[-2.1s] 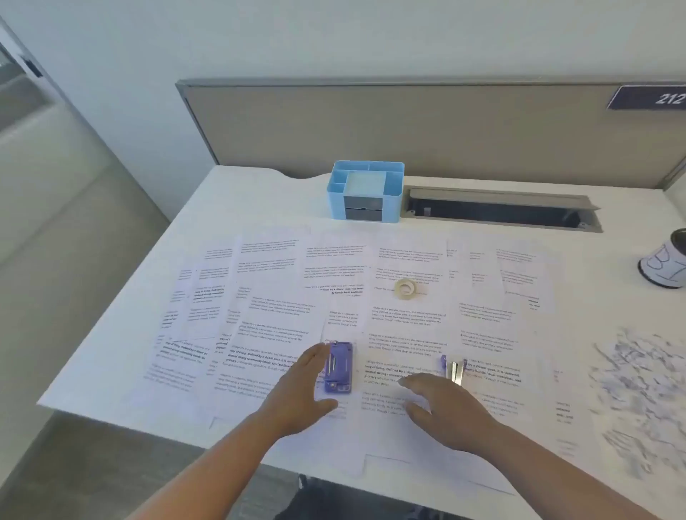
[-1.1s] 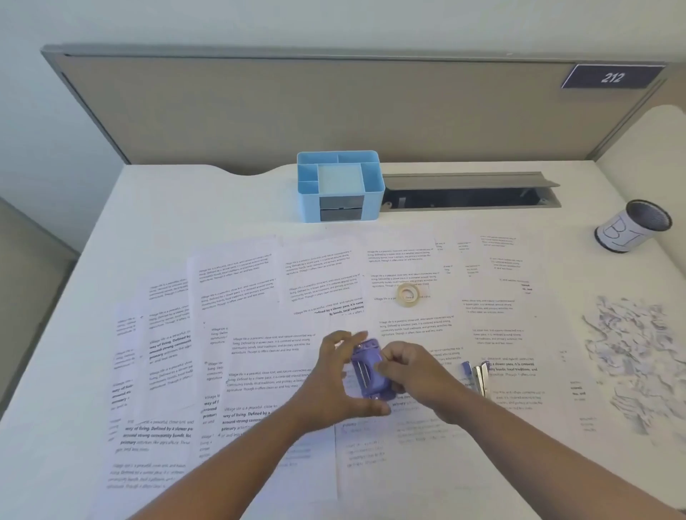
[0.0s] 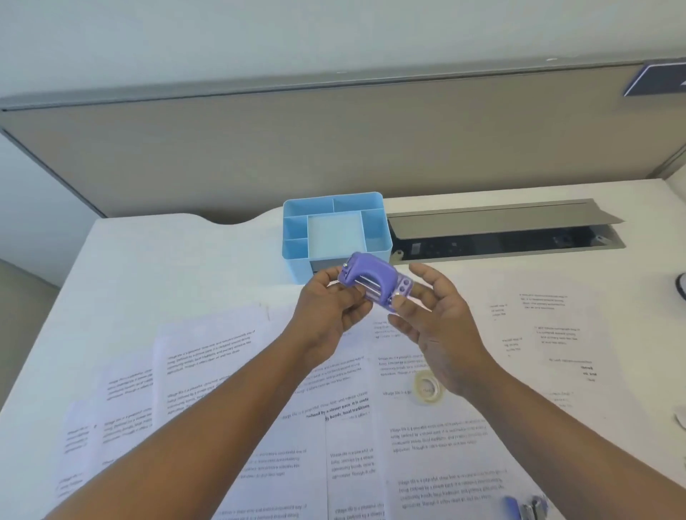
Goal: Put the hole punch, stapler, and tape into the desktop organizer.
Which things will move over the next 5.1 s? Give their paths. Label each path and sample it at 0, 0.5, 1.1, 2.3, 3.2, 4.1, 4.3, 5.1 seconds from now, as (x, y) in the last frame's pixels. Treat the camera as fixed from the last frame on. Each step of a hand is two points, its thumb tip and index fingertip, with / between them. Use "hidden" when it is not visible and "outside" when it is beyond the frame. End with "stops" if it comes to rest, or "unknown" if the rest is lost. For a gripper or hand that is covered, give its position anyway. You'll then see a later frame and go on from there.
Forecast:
purple hole punch: (375, 280) (380, 244) (385, 221) (376, 234) stops
small metal stapler with purple tip: (527, 509) (527, 509) (527, 509) (527, 509) (527, 509) outside outside (498, 480)
left hand: (360, 283)/(358, 268) (368, 249)/(360, 236) (346, 256)/(331, 204) (346, 254)/(335, 207) (405, 457)/(406, 404) outside outside (489, 494)/(496, 502)
right hand: (391, 295)/(407, 264) (392, 269)/(392, 234) (411, 226)/(401, 227) (387, 241)/(379, 222) (501, 489)/(492, 460) outside outside outside

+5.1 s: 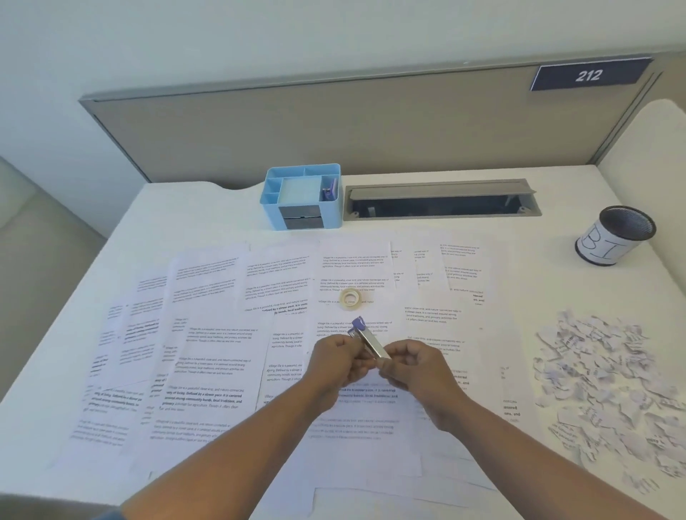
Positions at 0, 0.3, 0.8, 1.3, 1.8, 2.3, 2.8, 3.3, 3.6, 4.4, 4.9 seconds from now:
small metal stapler with purple tip: (370, 340) (328, 287) (291, 172) (275, 168) (268, 176) (273, 188) stops
roll of clear tape: (350, 298) (350, 298) (350, 298) (350, 298) (350, 298) (350, 298) (350, 298) (350, 298) (350, 298) (300, 195) (298, 188)
left hand: (361, 347)/(366, 354) (316, 292)/(318, 290) (273, 199)/(256, 179) (278, 195)/(264, 185) (278, 194)/(262, 184) (278, 193)/(263, 182) (278, 195)/(262, 184) (323, 276)/(324, 254) (344, 312)/(347, 287) (302, 202)/(293, 183) (300, 194)/(292, 180)
right hand: (376, 365)/(381, 359) (342, 301)/(346, 295) (310, 177)/(306, 170) (285, 164)/(280, 165) (288, 164)/(273, 172) (281, 185)/(271, 191) (303, 200)/(294, 199) (353, 286)/(349, 278) (358, 302)/(354, 300) (326, 218)/(320, 194) (321, 214)/(309, 197)

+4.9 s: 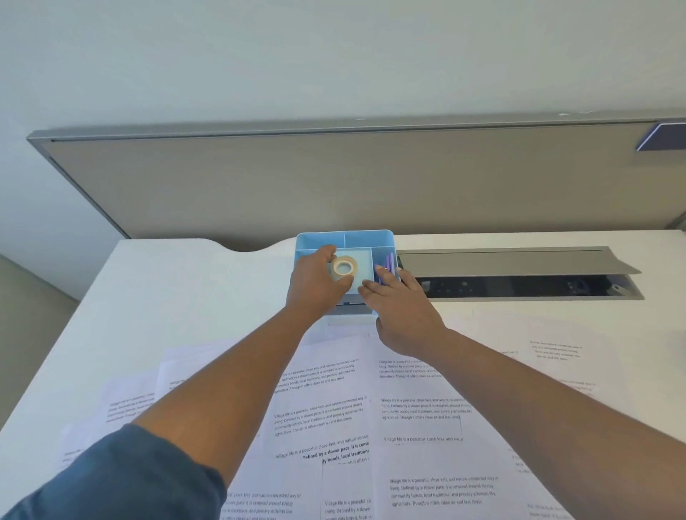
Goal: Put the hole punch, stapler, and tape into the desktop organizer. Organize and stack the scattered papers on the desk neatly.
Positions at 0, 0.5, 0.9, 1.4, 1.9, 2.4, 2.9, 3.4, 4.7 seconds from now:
printed paper sheets: (279, 499) (279, 499) (279, 499) (279, 499) (279, 499) (279, 499) outside outside outside
printed paper sheet: (77, 489) (77, 489) (77, 489) (77, 489) (77, 489) (77, 489) (77, 489) (77, 489) (87, 504)
left hand: (349, 278)/(334, 256) (340, 327)/(327, 293) (324, 475)/(323, 427) outside outside outside outside outside (30, 488)/(35, 497)
right hand: (382, 309)/(362, 282) (399, 350)/(376, 314) (442, 487)/(419, 423) outside outside outside outside outside (208, 491)/(205, 486)

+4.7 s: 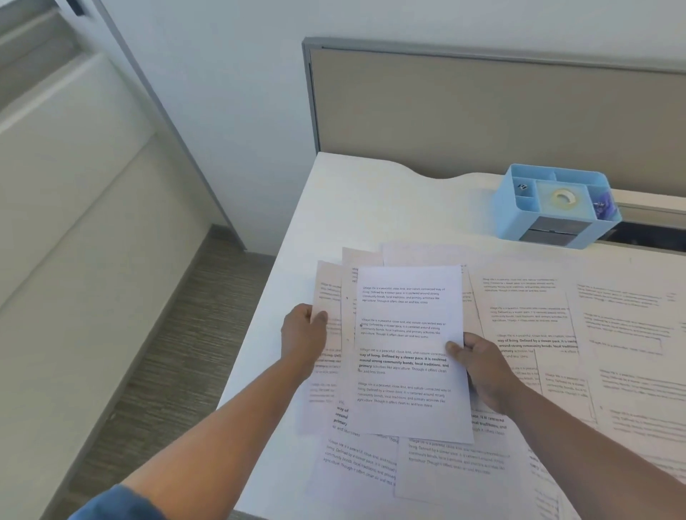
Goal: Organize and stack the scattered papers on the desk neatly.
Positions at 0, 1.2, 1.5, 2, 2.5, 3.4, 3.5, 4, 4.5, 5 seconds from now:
printed paper sheets: (413, 352) (478, 360) (499, 356) (450, 383) (455, 357) (462, 371) (461, 368) (437, 336) stops
printed paper sheet: (327, 343) (389, 351) (418, 382) hidden hidden hidden hidden hidden hidden hidden
printed paper sheet: (350, 295) (350, 295) (350, 295) (350, 295) (350, 295) (350, 295) (350, 295) (350, 295) (368, 325) (329, 289)
left hand: (320, 314)/(323, 320) (334, 303)/(338, 308) (365, 353)/(372, 357) (387, 353)/(389, 350) (398, 383)/(408, 345) (357, 403)/(334, 373) (355, 401)/(332, 367) (343, 346)/(330, 327) (360, 318)/(353, 321) (294, 275)/(301, 270)
right hand: (447, 346)/(439, 343) (482, 351)/(464, 343) (498, 359)/(476, 357) (493, 371)/(480, 359) (490, 378)/(483, 362) (484, 373)/(484, 363) (480, 371)/(479, 359) (457, 339)/(456, 329) stops

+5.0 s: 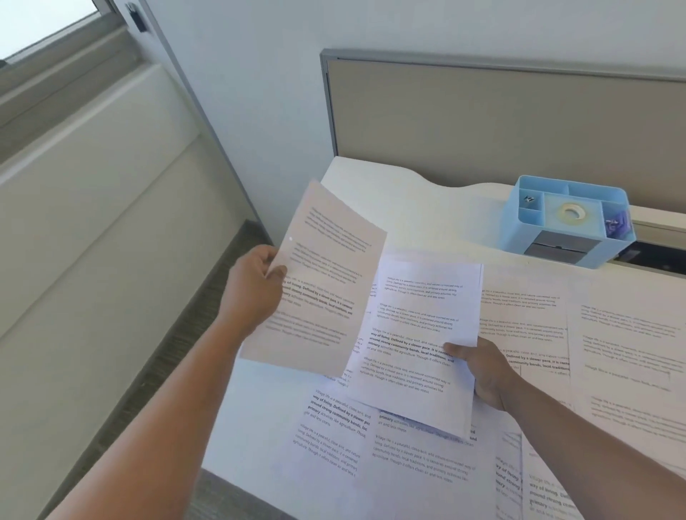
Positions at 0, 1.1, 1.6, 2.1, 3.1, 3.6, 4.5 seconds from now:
printed paper sheets: (418, 343) (392, 370) (402, 384) (454, 389) (454, 403) (456, 405) (474, 405)
printed paper sheet: (330, 431) (330, 431) (330, 431) (330, 431) (346, 411) (320, 370) (386, 393)
left hand: (279, 267)/(286, 262) (337, 346)/(341, 338) (360, 379)/(358, 362) (366, 412)/(348, 391) (323, 384)/(318, 396) (279, 341)/(285, 343) (341, 376)/(338, 370)
right hand: (443, 349)/(440, 338) (430, 352)/(413, 344) (432, 386)/(426, 369) (483, 392)/(481, 377) (487, 405)/(482, 390) (486, 403)/(482, 388) (467, 385)/(454, 371)

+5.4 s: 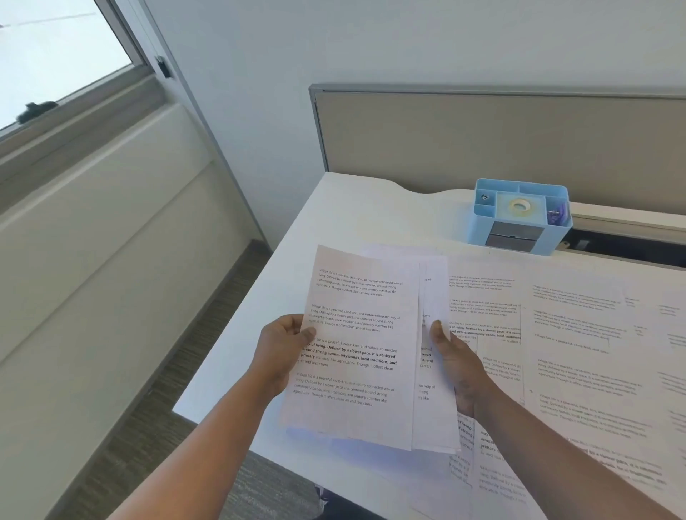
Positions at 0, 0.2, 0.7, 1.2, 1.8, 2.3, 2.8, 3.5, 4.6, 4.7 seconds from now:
printed paper sheets: (431, 354) (433, 354) (378, 363) (370, 306) (378, 327) (384, 333) (377, 348) (403, 337) (403, 331) (403, 331)
printed paper sheet: (345, 274) (345, 274) (345, 274) (345, 274) (345, 274) (345, 274) (345, 274) (345, 274) (332, 302) (332, 302)
left hand: (311, 331)/(313, 326) (315, 337)/(316, 322) (325, 343)/(333, 335) (323, 312)/(328, 301) (329, 336)/(342, 311) (344, 340)/(352, 323) (335, 348)/(341, 337) (315, 347)/(309, 332) (331, 326)/(322, 331) (328, 326)/(320, 330)
right hand: (432, 322)/(418, 330) (439, 316)/(423, 324) (434, 312)/(399, 324) (407, 317)/(400, 304) (409, 345)/(402, 328) (409, 353)/(406, 336) (402, 355)/(398, 347) (417, 348)/(418, 340) (417, 339)/(419, 332) (417, 338)/(419, 332)

